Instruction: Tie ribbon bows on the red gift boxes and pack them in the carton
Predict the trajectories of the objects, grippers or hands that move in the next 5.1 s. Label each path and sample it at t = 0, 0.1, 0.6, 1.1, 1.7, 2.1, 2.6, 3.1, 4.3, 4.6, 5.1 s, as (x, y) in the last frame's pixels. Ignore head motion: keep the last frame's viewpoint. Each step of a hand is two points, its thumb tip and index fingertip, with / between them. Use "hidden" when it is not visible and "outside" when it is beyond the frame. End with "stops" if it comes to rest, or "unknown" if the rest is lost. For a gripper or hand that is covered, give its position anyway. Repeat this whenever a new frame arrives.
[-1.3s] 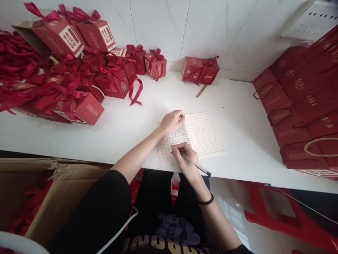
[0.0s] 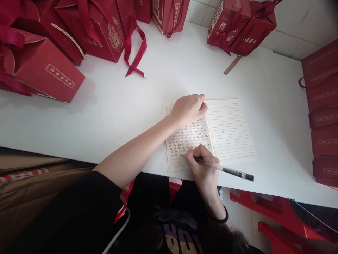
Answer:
black and clear pen: (219, 167) (219, 166) (246, 178) (225, 144) (225, 144) (225, 144) (234, 130) (293, 155) (316, 172) stops
red gift box with ribbon bow: (99, 28) (99, 28) (99, 28) (99, 28) (105, 30) (109, 32) (189, 135) (193, 145) (213, 162) (215, 167) (216, 166)
left hand: (202, 104)/(199, 110) (202, 105)/(199, 110) (202, 105)/(199, 111) (184, 81)/(185, 84) unknown
right hand: (190, 150)/(199, 164) (190, 149)/(199, 164) (222, 149)/(224, 162) (239, 142)/(236, 132) (241, 143)/(231, 139) (235, 141)/(229, 131) (233, 141)/(224, 135) (297, 162)/(285, 152) (267, 196)/(253, 201) (256, 218)/(238, 223) (215, 212)/(203, 221)

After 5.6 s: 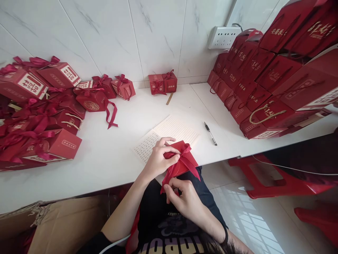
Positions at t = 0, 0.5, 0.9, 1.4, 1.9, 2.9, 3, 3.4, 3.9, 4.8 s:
left hand: (179, 155)/(181, 156) (179, 155)/(180, 156) (180, 156)/(181, 156) (179, 155)/(179, 148) (171, 154)/(168, 161) (171, 153)/(170, 148) (177, 154)/(178, 153) (179, 157)/(182, 158) (181, 159)/(182, 157) (180, 158)/(180, 154)
right hand: (165, 185)/(168, 200) (188, 189)/(192, 205) (193, 169)/(200, 181) (190, 152)/(189, 147) (188, 153)/(196, 160) (181, 182)/(186, 167) (175, 187)/(172, 177) (180, 182)/(170, 180) (199, 166)/(196, 158) (206, 162)/(207, 154)

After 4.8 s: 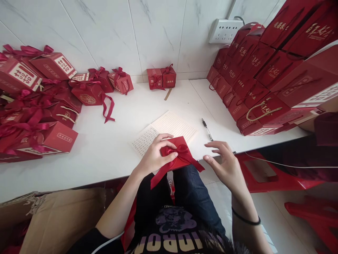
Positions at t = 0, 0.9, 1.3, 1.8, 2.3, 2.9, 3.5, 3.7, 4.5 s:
left hand: (175, 153)/(176, 149) (163, 148)/(161, 155) (163, 148)/(161, 156) (165, 146)/(161, 153) (176, 150)/(176, 153) (175, 150)/(176, 152) (177, 150)/(175, 153) (177, 150)/(175, 153) (166, 149)/(162, 154)
right hand: (200, 156)/(202, 149) (185, 144)/(191, 154) (188, 146)/(192, 147) (169, 173)/(161, 171) (172, 174)/(166, 176) (170, 190)/(163, 187) (197, 157)/(202, 166) (198, 166)/(205, 176) (178, 144)/(182, 147)

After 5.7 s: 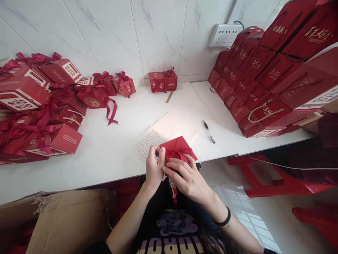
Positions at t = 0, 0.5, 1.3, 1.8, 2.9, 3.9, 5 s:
left hand: (164, 147)/(162, 156) (177, 152)/(179, 150) (179, 150)/(178, 152) (180, 152)/(179, 152) (166, 149)/(164, 159) (166, 145)/(162, 155) (176, 149)/(177, 150)
right hand: (171, 176)/(164, 171) (181, 175)/(174, 173) (184, 202)/(175, 184) (181, 142)/(190, 153) (187, 143)/(187, 148) (174, 175)/(167, 168) (194, 166)/(193, 180)

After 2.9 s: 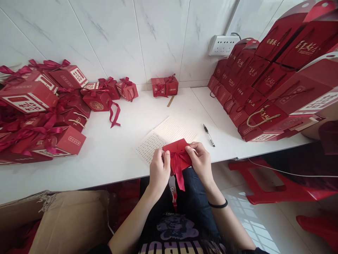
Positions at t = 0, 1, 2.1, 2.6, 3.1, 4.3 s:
left hand: (167, 151)/(165, 160) (167, 147)/(163, 157) (177, 152)/(178, 152) (177, 151)/(178, 153) (167, 146)/(162, 158) (168, 149)/(165, 155)
right hand: (187, 146)/(187, 150) (174, 177)/(168, 169) (194, 168)/(193, 182) (191, 176)/(194, 186) (186, 141)/(196, 155) (182, 170)/(186, 134)

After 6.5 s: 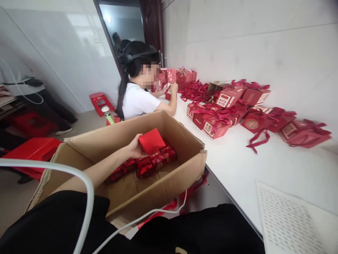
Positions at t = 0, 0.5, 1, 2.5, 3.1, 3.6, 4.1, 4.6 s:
open lined notebook: (301, 226) (301, 226) (301, 226) (301, 226) outside outside stops
red gift box with ribbon bow: (152, 143) (127, 161) hidden hidden hidden hidden hidden hidden
left hand: (145, 134)/(150, 142) (128, 164)/(120, 155) unknown

